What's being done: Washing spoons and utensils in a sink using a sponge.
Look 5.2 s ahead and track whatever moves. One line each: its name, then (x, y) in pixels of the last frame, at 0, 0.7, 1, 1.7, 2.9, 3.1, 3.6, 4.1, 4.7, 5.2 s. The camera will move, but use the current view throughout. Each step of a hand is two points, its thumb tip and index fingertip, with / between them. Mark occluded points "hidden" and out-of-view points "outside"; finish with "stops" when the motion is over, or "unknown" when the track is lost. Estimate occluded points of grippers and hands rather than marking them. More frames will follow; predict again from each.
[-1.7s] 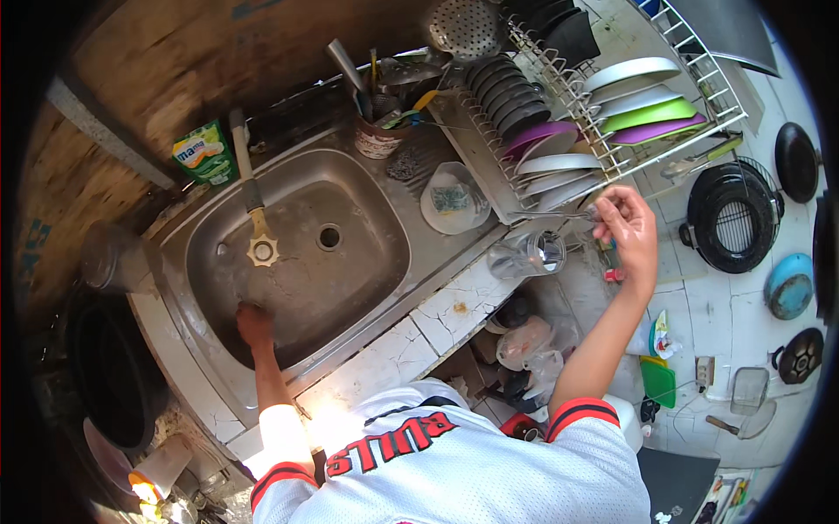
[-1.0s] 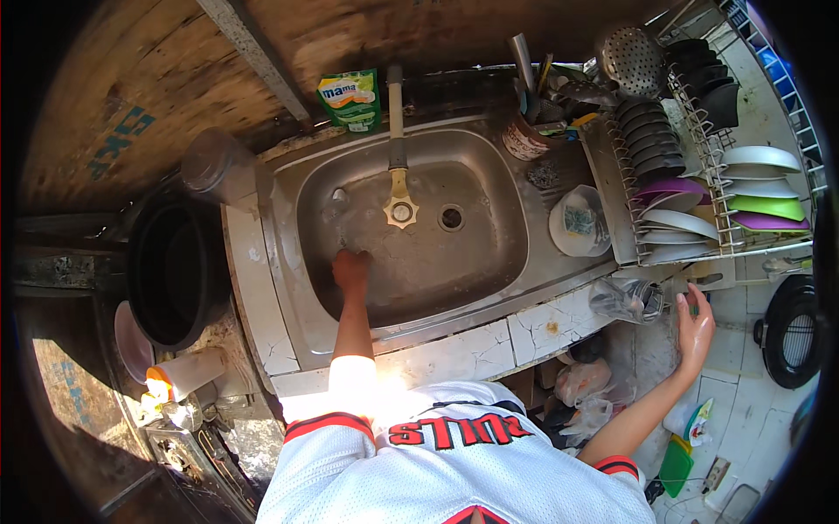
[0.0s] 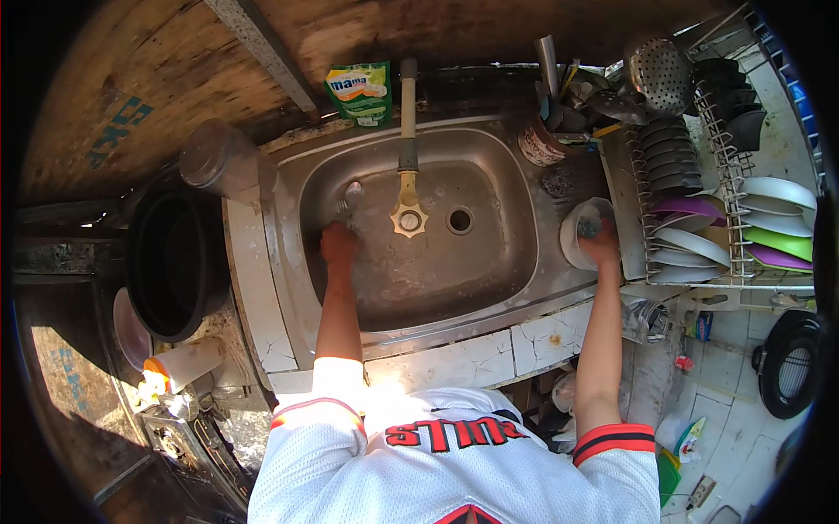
metal spoon: (349, 207) (448, 281) (466, 285) (480, 270) (486, 270) (504, 268) (482, 226) (481, 283) (480, 293) (469, 297)
yellow and green sponge: (589, 228) (500, 251) (474, 256) (533, 232) (491, 230) (496, 228) (486, 263) (505, 225) (496, 235) (497, 241)
left hand: (345, 232)/(341, 232) (426, 297)/(438, 286) (446, 289)/(458, 274) (449, 279)/(452, 267) (465, 241)/(461, 235) (482, 200)/(483, 205) (469, 190)/(470, 200) (470, 212)/(479, 228) (479, 216)/(489, 234) (473, 224)/(483, 242)
right hand: (579, 236)/(604, 219) (504, 264)/(505, 239) (485, 270)/(475, 254) (520, 243)/(530, 222) (490, 220)/(482, 221) (491, 220)/(485, 227) (476, 262)/(482, 265) (502, 234)/(503, 214) (491, 248)/(493, 225) (494, 259)/(484, 244)

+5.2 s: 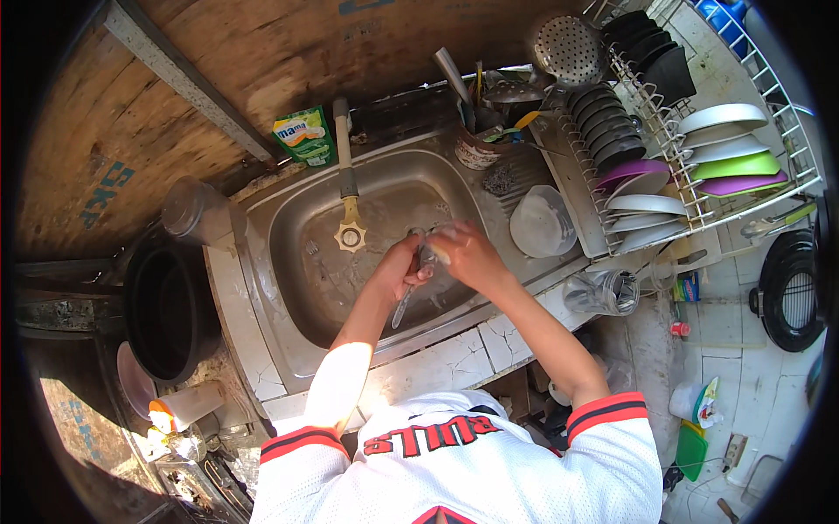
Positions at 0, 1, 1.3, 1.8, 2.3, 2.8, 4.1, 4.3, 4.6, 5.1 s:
metal spoon: (408, 291) (410, 297) (400, 297) (388, 298) (371, 308) (375, 301) (398, 288) (398, 289) (394, 276) (361, 296)
yellow and green sponge: (439, 244) (459, 239) (476, 232) (470, 235) (393, 281) (401, 261) (405, 263) (399, 273) (520, 196) (535, 218)
left hand: (419, 234)/(432, 249) (419, 269)/(430, 270) (405, 282)/(415, 266) (390, 285)/(395, 281) (383, 287)/(393, 286) (382, 289)/(388, 295) (400, 297)/(396, 302) (407, 305)/(403, 300) (386, 290)/(389, 288) (361, 280)/(368, 282)
right hand: (443, 262)/(430, 249) (459, 246)/(454, 237) (481, 224)/(486, 212) (476, 244)/(476, 227) (415, 283)/(395, 268) (414, 275)/(397, 262) (413, 263)/(403, 241) (416, 266)/(407, 248) (511, 196)/(519, 191) (367, 251)/(368, 247)

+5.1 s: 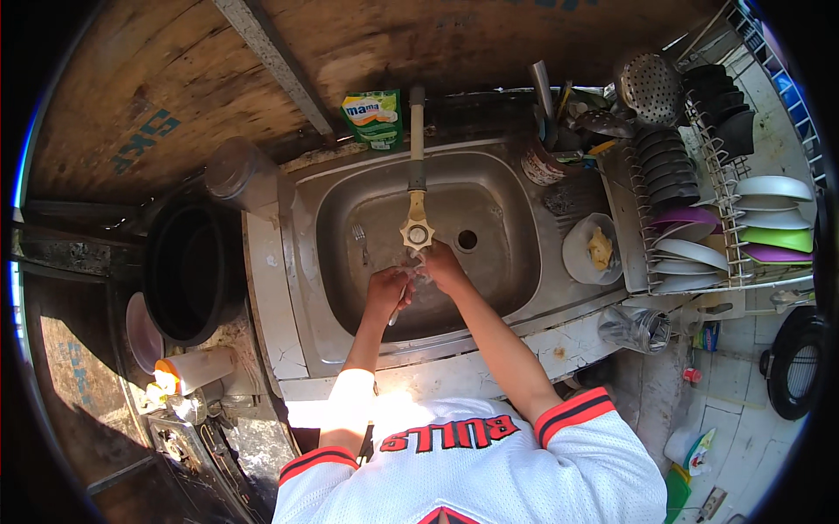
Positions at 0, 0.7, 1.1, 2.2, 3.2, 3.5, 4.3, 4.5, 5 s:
metal spoon: (404, 291) (407, 270) (466, 231) (406, 261) (411, 262) (378, 260) (400, 254) (388, 270) (401, 263)
left hand: (407, 274)/(414, 278) (407, 270)/(411, 276) (440, 247)/(444, 243) (391, 272)/(391, 266) (414, 272)/(419, 272) (372, 279)/(374, 269) (394, 270)/(399, 270) (380, 288)/(383, 290) (392, 280)/(395, 281)
right hand: (418, 246)/(419, 242) (413, 244)/(413, 236) (483, 207)/(481, 207) (408, 234)/(412, 233) (421, 235)/(419, 227) (391, 244)/(391, 240) (417, 247)/(419, 238) (401, 248)/(401, 246) (414, 249)/(411, 240)

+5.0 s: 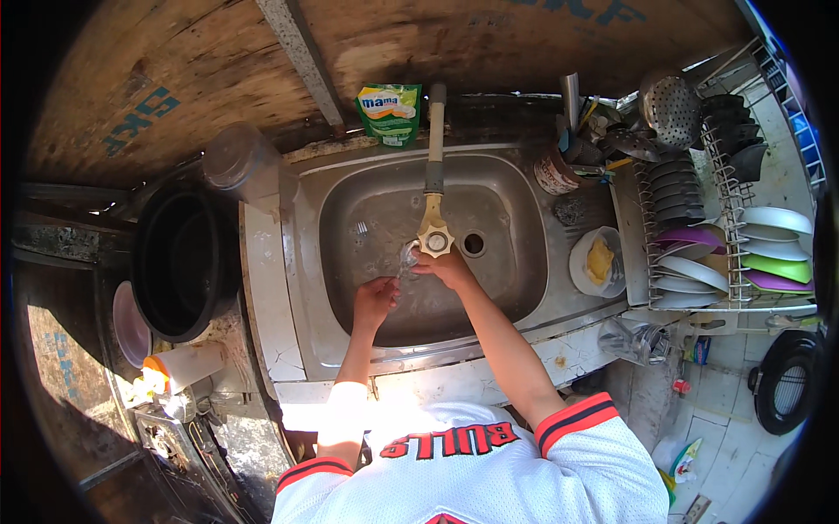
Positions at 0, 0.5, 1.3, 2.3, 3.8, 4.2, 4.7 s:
metal spoon: (404, 265) (559, 228) (716, 350) hidden hidden hidden hidden
metal fork: (361, 237) (361, 237) hidden (416, 303) (472, 300) (470, 283) (459, 288)
yellow and green sponge: (599, 259) (599, 259) (599, 259) (600, 249) (483, 276) (520, 241) (463, 265)
left hand: (394, 282)/(396, 283) (407, 261)/(406, 265) (371, 263)/(361, 264) (406, 317)/(415, 315) (452, 326)/(465, 295) (450, 309)/(452, 292) (459, 295)/(456, 286)
right hand: (418, 251)/(415, 241) (572, 233)/(569, 220) (738, 369)/(747, 360) (595, 253)/(605, 247) (488, 254)/(481, 254) (518, 248)/(518, 239) (478, 259)/(466, 251)

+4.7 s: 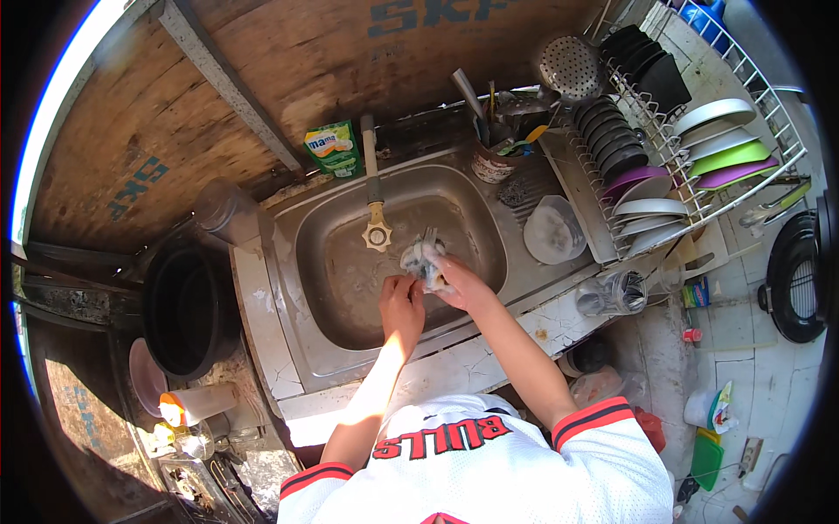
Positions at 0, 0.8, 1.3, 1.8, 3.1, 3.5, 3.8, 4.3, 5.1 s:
metal fork: (417, 275) (447, 259) (438, 285) (414, 289) (431, 231) (422, 236) (366, 284) (374, 278) (427, 242)
yellow and green sponge: (423, 259) (489, 244) (465, 229) (555, 217) (563, 231) stops
left hand: (421, 284)/(417, 276) (441, 222)/(448, 225) (445, 248)/(451, 242) (418, 265)/(425, 260) (414, 252)/(409, 241) (396, 264)/(398, 259) (351, 303)/(354, 300) (362, 304)/(366, 302) (389, 252)/(392, 249)
right hand: (435, 251)/(425, 248) (485, 250)/(487, 254) (469, 235)/(462, 224) (544, 219)/(552, 209) (450, 199)/(448, 196) (435, 208)/(432, 208) (388, 237)/(381, 240) (381, 246)/(376, 247) (457, 234)/(450, 221)

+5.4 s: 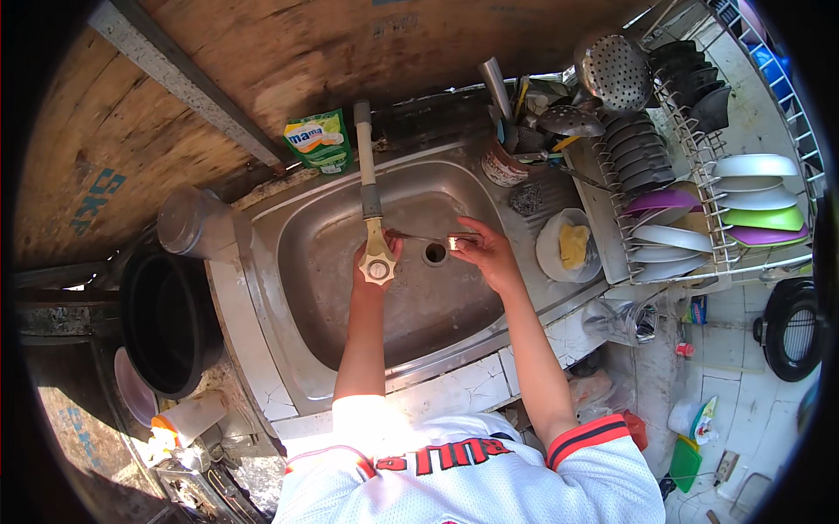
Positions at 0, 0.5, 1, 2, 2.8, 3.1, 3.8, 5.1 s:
metal fork: (427, 240) (408, 270) (389, 271) (620, 291) (647, 320) hidden hidden hidden
cream star-shaped tap knob: (378, 269) (378, 269) (378, 269) (378, 269) (378, 269) (378, 269) (376, 261) (396, 229)
left hand: (372, 235)/(382, 231) (369, 294)/(376, 295) (342, 282)/(346, 276) (354, 289)/(350, 286) (334, 314)/(333, 302) (335, 315)/(333, 304) (383, 283)/(369, 253) (314, 409)/(303, 396)
right hand: (460, 244)/(457, 226) (430, 251)/(428, 245) (418, 255)/(413, 253) (663, 308)/(662, 295) (662, 319)/(674, 312) (639, 327)/(640, 318) (663, 331)/(676, 324) (462, 323)/(461, 302)

